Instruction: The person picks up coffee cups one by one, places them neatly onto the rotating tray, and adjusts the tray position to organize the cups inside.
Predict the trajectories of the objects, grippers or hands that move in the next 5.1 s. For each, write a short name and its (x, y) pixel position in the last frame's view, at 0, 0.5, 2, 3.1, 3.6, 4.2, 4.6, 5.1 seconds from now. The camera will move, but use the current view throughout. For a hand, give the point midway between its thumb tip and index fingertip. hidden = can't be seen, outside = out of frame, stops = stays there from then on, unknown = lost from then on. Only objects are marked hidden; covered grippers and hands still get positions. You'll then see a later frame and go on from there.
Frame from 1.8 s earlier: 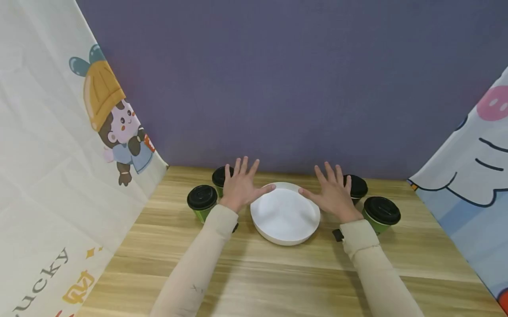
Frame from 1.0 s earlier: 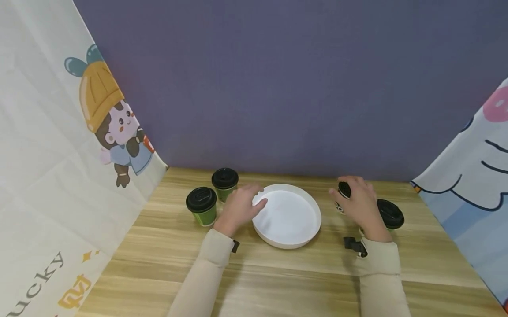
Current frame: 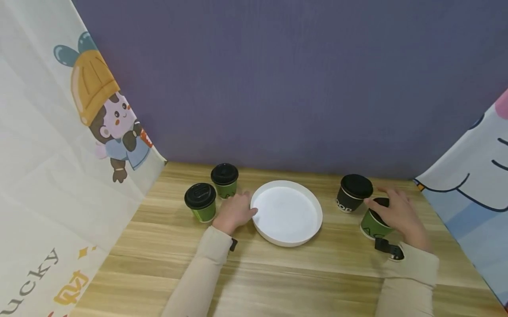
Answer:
green coffee cup with black lid: (380, 219) (380, 219) (360, 214) (327, 202) (302, 204) (279, 209) (275, 209) (272, 208)
left hand: (255, 204) (255, 211) (250, 217) (253, 219) (251, 220) (251, 218) stops
right hand: (377, 192) (384, 204) (367, 198) (332, 193) (305, 196) (280, 204) (275, 204) (271, 203)

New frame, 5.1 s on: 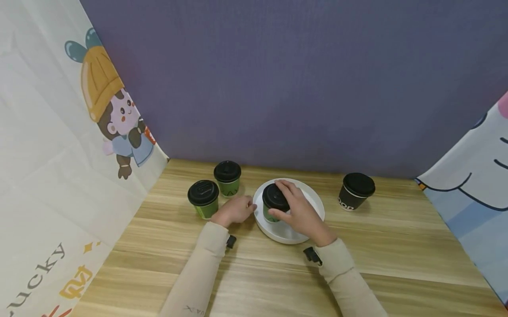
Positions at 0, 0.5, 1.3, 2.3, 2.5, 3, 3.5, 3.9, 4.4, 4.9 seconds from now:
left hand: (256, 210) (256, 208) (256, 203) (258, 201) stops
right hand: (275, 197) (274, 195) (294, 184) (363, 178) stops

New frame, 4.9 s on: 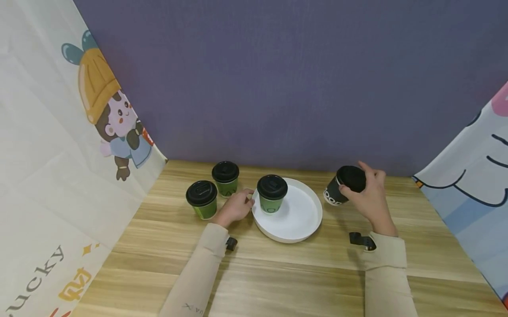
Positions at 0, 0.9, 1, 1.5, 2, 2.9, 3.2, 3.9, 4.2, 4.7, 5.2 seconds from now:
black coffee cup with white lettering: (345, 185) (339, 185) (338, 184) (331, 184) (321, 189) (304, 202) (298, 207) (290, 212) (289, 213) (286, 214) (282, 215)
left hand: (256, 196) (260, 205) (260, 205) (260, 204) (259, 202) (256, 199) (256, 199) (257, 197) (257, 203) (259, 211) (259, 211)
right hand: (356, 173) (347, 175) (345, 176) (336, 178) (325, 183) (305, 197) (298, 201) (288, 207) (287, 208) (284, 209) (280, 209)

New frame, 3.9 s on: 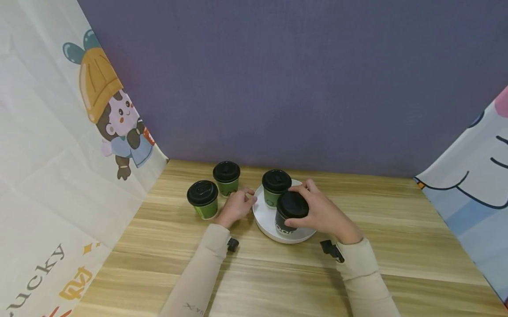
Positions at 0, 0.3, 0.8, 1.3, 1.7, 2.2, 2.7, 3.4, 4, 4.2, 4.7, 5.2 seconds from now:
black coffee cup with white lettering: (291, 212) (290, 214) (286, 214) (283, 215) (281, 214) (281, 213) (273, 206) stops
left hand: (258, 197) (258, 203) (260, 212) (259, 211) (258, 209) (257, 207) (256, 204) (256, 199) (255, 197) (254, 197) (250, 182) (227, 170)
right hand: (289, 207) (288, 208) (285, 209) (281, 209) (280, 208) (290, 194) (319, 187) (325, 198) (325, 201) stops

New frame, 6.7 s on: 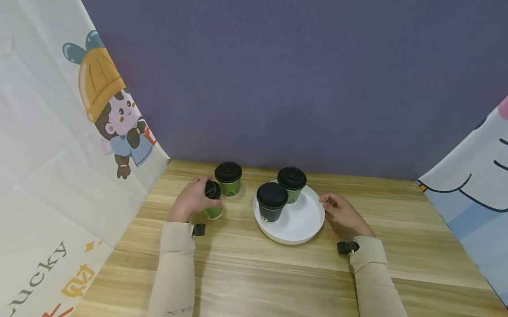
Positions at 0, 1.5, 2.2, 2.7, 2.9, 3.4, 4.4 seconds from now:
green coffee cup with black lid: (209, 200) (231, 198) (237, 199) (248, 199) (251, 199) (260, 200) (267, 209)
left hand: (218, 190) (239, 190) (243, 191) (255, 191) (259, 192) (269, 194) (277, 205)

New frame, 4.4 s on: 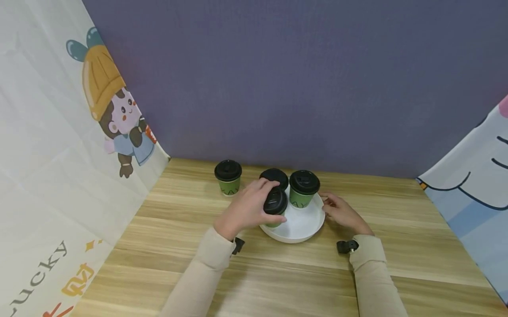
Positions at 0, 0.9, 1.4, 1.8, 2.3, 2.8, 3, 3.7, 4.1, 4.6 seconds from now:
green coffee cup with black lid: (229, 177) (229, 177) (229, 177) (229, 177) (229, 177) (229, 177) (229, 177) (228, 183) (228, 187) (228, 189)
left hand: (285, 203) (287, 209) (286, 206) (287, 204) (281, 191) (241, 171) (238, 173) (238, 173) (237, 176) (237, 178)

